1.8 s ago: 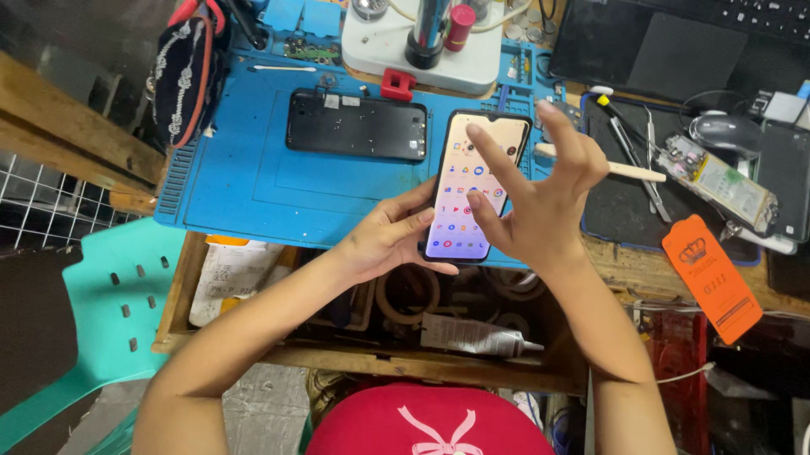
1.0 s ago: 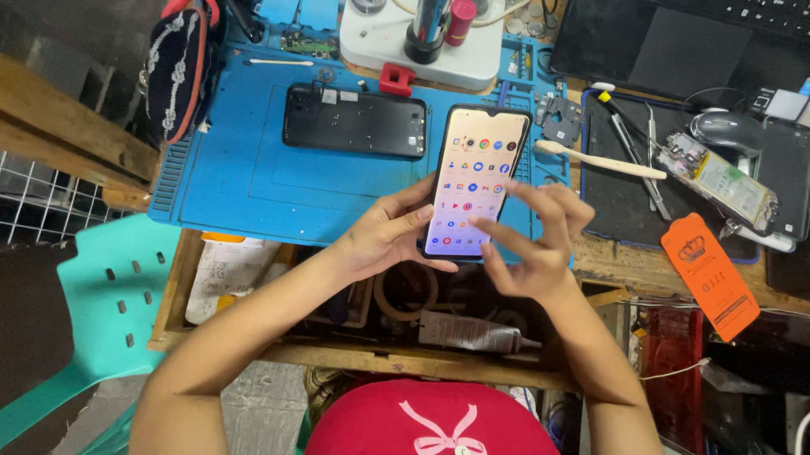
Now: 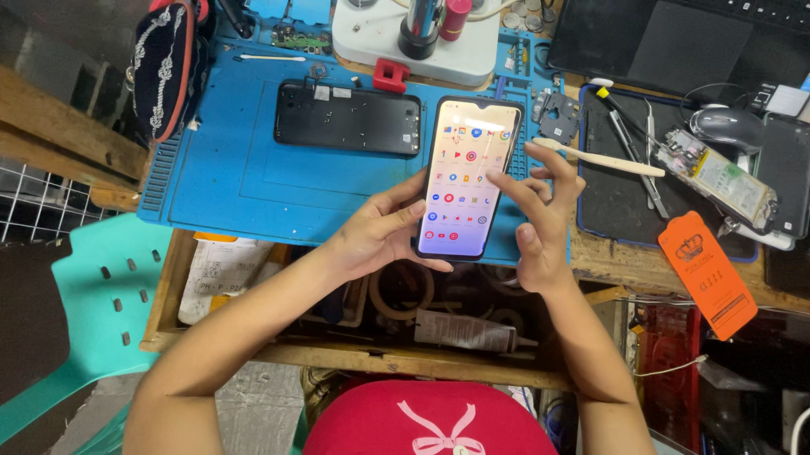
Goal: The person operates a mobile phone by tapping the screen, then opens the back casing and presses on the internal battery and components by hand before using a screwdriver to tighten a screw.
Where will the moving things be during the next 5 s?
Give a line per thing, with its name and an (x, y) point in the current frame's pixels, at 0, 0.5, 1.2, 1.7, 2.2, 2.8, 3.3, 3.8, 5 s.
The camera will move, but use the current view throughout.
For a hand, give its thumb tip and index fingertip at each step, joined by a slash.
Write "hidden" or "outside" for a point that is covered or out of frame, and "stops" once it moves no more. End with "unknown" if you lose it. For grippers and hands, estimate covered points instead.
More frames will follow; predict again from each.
smartphone with exposed battery: (470, 179) (470, 179) (470, 179) (469, 177) (470, 176) (468, 176) (468, 176) (471, 220) (472, 234)
left hand: (421, 205)/(444, 164) (421, 205)/(444, 164) (420, 205)/(444, 166) (422, 204)/(444, 164) (421, 203)/(446, 166) (418, 202)/(444, 164) (420, 206)/(443, 164) (417, 213)/(457, 193) (416, 225)/(456, 205)
right hand: (525, 225)/(491, 177) (520, 223)/(471, 206) (509, 230)/(474, 195) (513, 235)/(476, 203) (517, 241)/(465, 228) (492, 257)/(450, 247) (525, 219)/(503, 188) (507, 234)/(530, 104) (503, 256)/(525, 121)

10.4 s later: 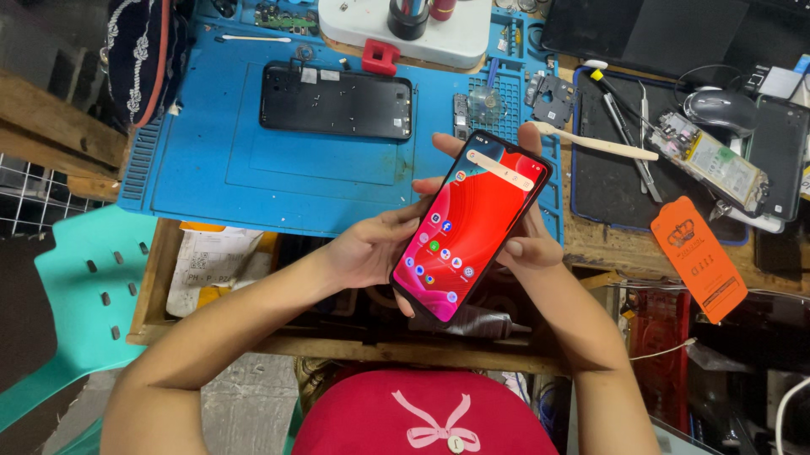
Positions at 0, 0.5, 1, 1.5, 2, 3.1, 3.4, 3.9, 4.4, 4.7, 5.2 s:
smartphone with exposed battery: (470, 227) (470, 225) (470, 225) (472, 225) (472, 226) (472, 228) (470, 231) (473, 227) (457, 192) (459, 165) (425, 192)
left hand: (410, 220)/(450, 205) (410, 221)/(450, 203) (411, 221)/(449, 202) (411, 221)/(451, 206) (413, 222)/(449, 207) (415, 223)/(452, 201) (415, 223)/(451, 203) (421, 271)/(460, 203) (407, 202)/(440, 169) (383, 192)/(443, 140) (372, 227)/(445, 196)
right hand: (509, 246)/(525, 123) (510, 242)/(523, 118) (509, 245)/(521, 119) (511, 243)/(523, 119) (509, 245)/(524, 120) (509, 247)/(520, 122) (506, 250)/(518, 124) (537, 212)/(505, 125) (519, 213)/(541, 120) (529, 159)/(542, 121) (504, 187)/(497, 177)

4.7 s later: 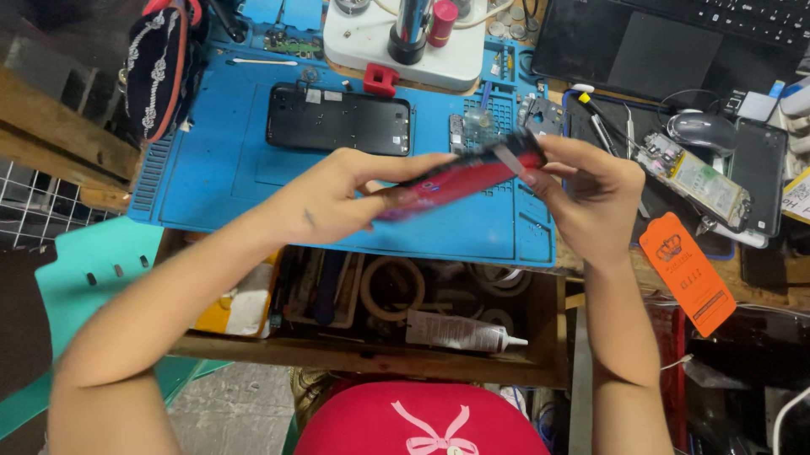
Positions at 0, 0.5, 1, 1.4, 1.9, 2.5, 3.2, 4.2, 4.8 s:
smartphone with exposed battery: (458, 179) (426, 206) (423, 209) (421, 209) (422, 206) (424, 207) (424, 207) (426, 197) (429, 195)
left hand: (387, 204)/(443, 156) (375, 239)/(445, 208) (389, 252)/(440, 220) (390, 259)/(437, 224) (392, 260)/(435, 223) (398, 241)/(410, 182) (401, 242)/(408, 184) (399, 229)/(407, 180) (401, 223)/(411, 181)
right hand: (524, 174)/(536, 138) (502, 201)/(494, 191) (503, 203)/(485, 192) (473, 219)/(462, 206) (464, 224)/(463, 214) (458, 228)/(463, 213) (458, 230)/(466, 216) (463, 211)/(458, 197) (474, 240)/(459, 194)

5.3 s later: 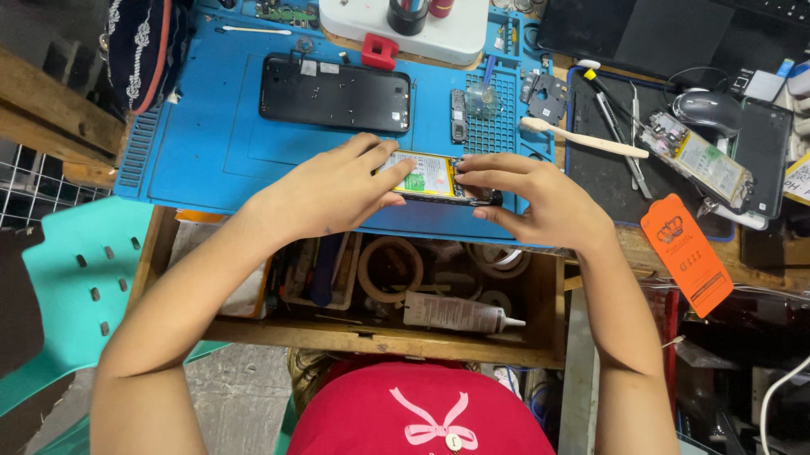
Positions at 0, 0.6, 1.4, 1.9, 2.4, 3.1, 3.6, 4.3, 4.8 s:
right hand: (475, 219)/(459, 181) (476, 214)/(460, 180) (466, 228)/(466, 173) (465, 226)/(462, 169) (463, 230)/(467, 187) (456, 225)/(471, 196) (459, 220)/(465, 194) (458, 214)/(459, 187) (458, 213)/(463, 192)

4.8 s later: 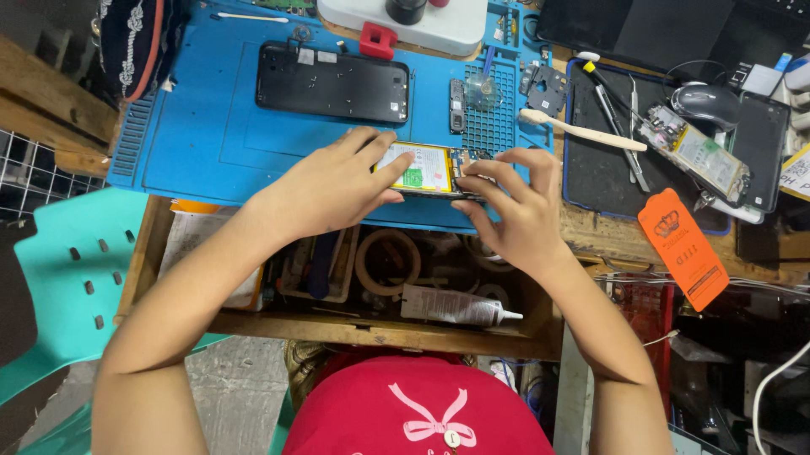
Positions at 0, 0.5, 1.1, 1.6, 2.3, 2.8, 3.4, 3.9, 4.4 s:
left hand: (397, 202)/(406, 154) (397, 203)/(405, 156) (399, 202)/(407, 155) (398, 204)/(406, 156) (395, 212)/(406, 158) (427, 212)/(447, 190) (435, 208)/(440, 188) (431, 213)/(436, 194) (429, 208)/(445, 193)

